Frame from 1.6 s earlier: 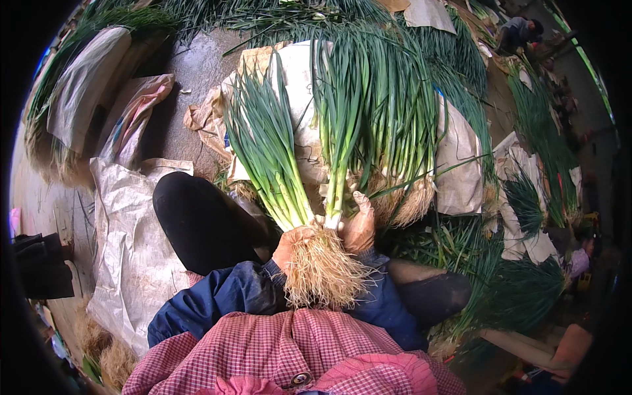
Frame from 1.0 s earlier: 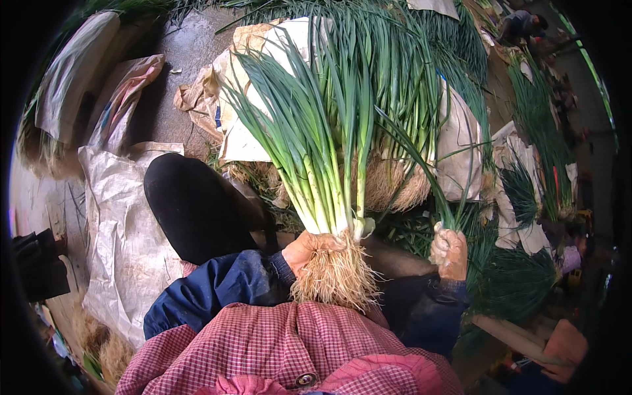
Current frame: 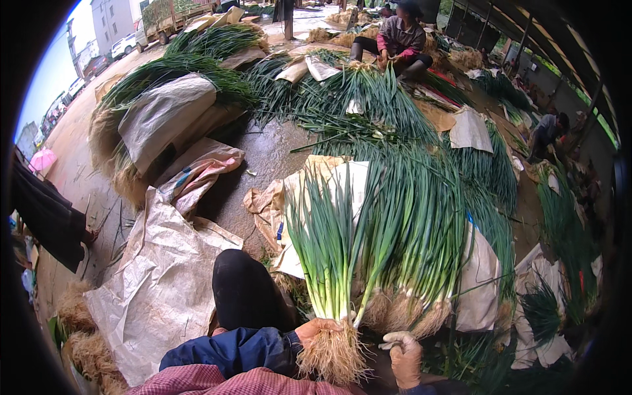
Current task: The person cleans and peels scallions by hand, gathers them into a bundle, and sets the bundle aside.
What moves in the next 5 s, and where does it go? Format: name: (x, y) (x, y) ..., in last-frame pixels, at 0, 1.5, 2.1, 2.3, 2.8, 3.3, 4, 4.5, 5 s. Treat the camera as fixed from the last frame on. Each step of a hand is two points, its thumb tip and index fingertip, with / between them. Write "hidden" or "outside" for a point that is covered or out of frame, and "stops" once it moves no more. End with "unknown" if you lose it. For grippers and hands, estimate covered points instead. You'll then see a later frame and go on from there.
large bundle of scallions: (328, 272) (326, 278) (322, 284) (326, 286) (321, 277) (324, 275) (328, 276) (324, 273) (320, 278)
left hand: (337, 328)/(351, 321) (328, 327)/(333, 327) (332, 333)/(336, 334) (332, 332)/(336, 333) (334, 333)/(340, 334) (335, 328)/(340, 329) (341, 335)/(347, 335) (331, 324)/(340, 325) (338, 327)/(346, 328)
right hand: (389, 342)/(386, 335) (353, 289)/(355, 292) (395, 316)/(395, 306) (359, 329)/(361, 320) (359, 320)/(361, 320) (364, 315)/(374, 288) (359, 324)/(359, 318) (362, 292)/(357, 294) (379, 332)/(370, 332)

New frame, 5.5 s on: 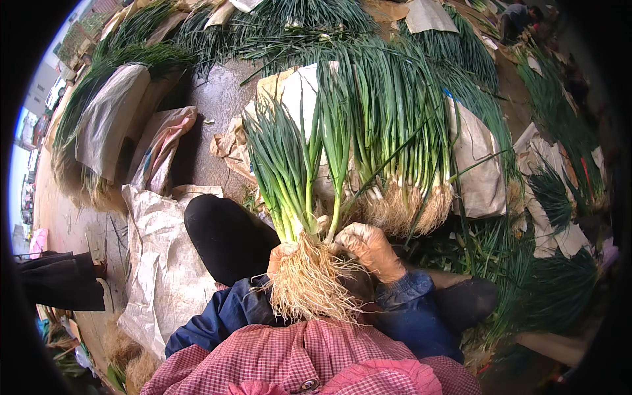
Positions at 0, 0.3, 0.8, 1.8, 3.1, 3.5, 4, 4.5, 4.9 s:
large bundle of scallions: (291, 196) (294, 205) (275, 190) (297, 194) (286, 197) (292, 192) (298, 197) stops
left hand: (298, 243)/(324, 225) (301, 259)/(318, 242) (280, 240)/(311, 216) (316, 242)/(334, 232) (297, 246)/(319, 231) (297, 244)/(320, 231) (313, 251)/(328, 246) (302, 248)/(327, 240) (308, 250)/(320, 246)
right hand: (349, 237)/(343, 236) (329, 235)/(330, 229) (393, 250)/(393, 246) (355, 212)/(357, 218) (386, 206)/(378, 203) (346, 191)/(356, 184) (337, 194)/(344, 192) (353, 211)/(345, 214) (350, 209)/(353, 220)

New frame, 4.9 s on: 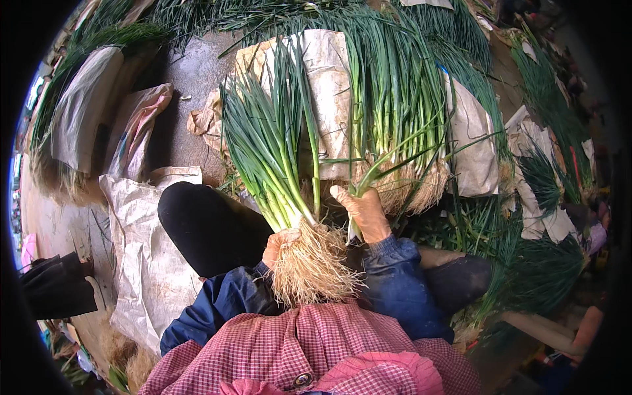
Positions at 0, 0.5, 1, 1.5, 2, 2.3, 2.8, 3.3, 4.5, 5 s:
large bundle of scallions: (279, 181) (284, 184) (284, 185) (283, 183) (276, 187) (216, 183) (160, 190) (170, 194) (214, 241) (200, 241)
left hand: (295, 235)/(309, 229) (298, 235)/(315, 229) (294, 238)/(311, 225) (310, 240)/(317, 229) (284, 258)/(294, 245) (209, 261)/(227, 245) (183, 305)/(198, 284) (181, 322)/(194, 297) (205, 342)/(214, 313) (194, 350)/(202, 325)
right hand: (339, 189)/(342, 201) (362, 192)/(356, 186) (336, 221)/(328, 218) (288, 198)/(293, 187) (293, 109)/(296, 106) (353, 256)/(365, 240) (265, 243)/(255, 237) (239, 144)/(239, 132) (218, 169)/(212, 149) (328, 143)/(325, 137)

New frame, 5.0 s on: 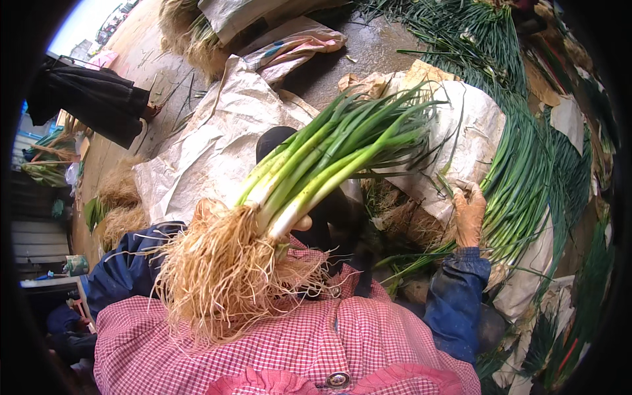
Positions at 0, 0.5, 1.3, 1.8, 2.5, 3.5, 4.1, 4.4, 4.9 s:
large bundle of scallions: (296, 178) (139, 137) (221, 211) (216, 205) (219, 193) (194, 180) stops
left hand: (227, 263)/(251, 246) (153, 202)/(169, 187) (247, 270)/(244, 272) (225, 227)/(220, 226) (210, 182)/(213, 183) (204, 131)/(205, 121) (422, 252)/(426, 247) (425, 229)/(431, 225) (417, 226)/(416, 228)
right hand: (455, 189)/(456, 183) (442, 222)/(441, 218) (409, 252)/(406, 234) (532, 325)/(537, 323) (525, 329)/(530, 329) (463, 233)/(486, 231) (469, 241)/(475, 235) (437, 228)/(437, 226) (467, 260)/(459, 254)

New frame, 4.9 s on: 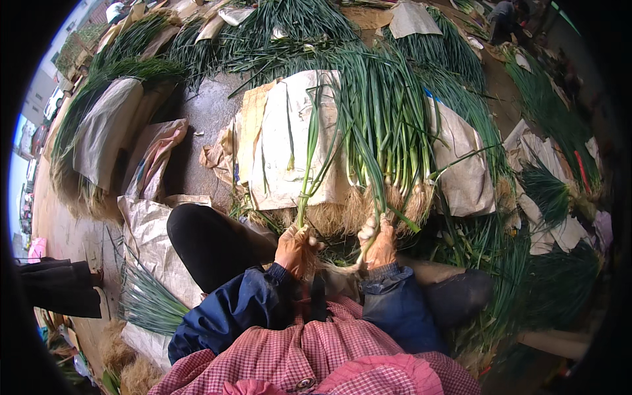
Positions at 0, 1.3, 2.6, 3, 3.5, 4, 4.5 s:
small bunch of scallions: (306, 183) (342, 179) (290, 195) (294, 203) (290, 210) (303, 205) (313, 211)
left hand: (307, 227)/(308, 229) (317, 217)/(325, 223) (307, 220)/(308, 223) (304, 235)/(306, 233) (297, 238)/(301, 240) (308, 240)/(313, 245) (314, 243)/(320, 248)
right hand: (383, 214)/(372, 215) (337, 206)/(329, 208) (331, 217)/(334, 214) (361, 219)/(354, 219) (326, 232)/(322, 233) (327, 231)/(320, 229) (332, 247)/(329, 248)

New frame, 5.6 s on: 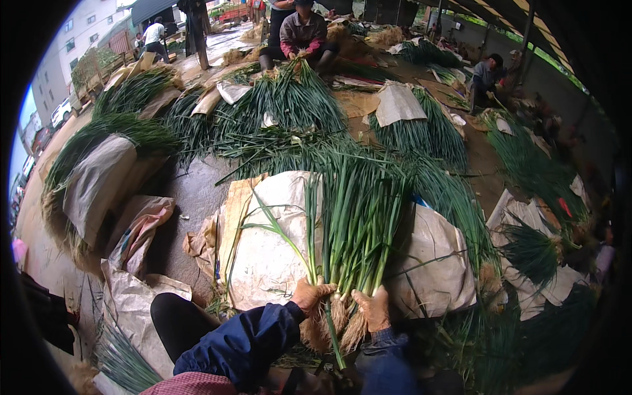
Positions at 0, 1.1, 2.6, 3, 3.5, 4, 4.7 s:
small bunch of scallions: (310, 257) (269, 316) (283, 322) (273, 319) (291, 327) (293, 317) (277, 314)
pile of unpeeled scallions: (360, 242) (324, 285) stops
left hand: (336, 285)/(333, 282) (289, 353)/(291, 345) (283, 352)/(292, 351) (281, 349)/(287, 348) (301, 361)/(299, 352) (301, 357)/(311, 353) (293, 353)/(298, 349)
right hand: (358, 291)/(364, 285) (295, 334)/(296, 332) (310, 319)/(308, 304) (340, 343)/(336, 342) (315, 314)/(319, 311) (369, 351)/(359, 328) (304, 347)/(298, 343)

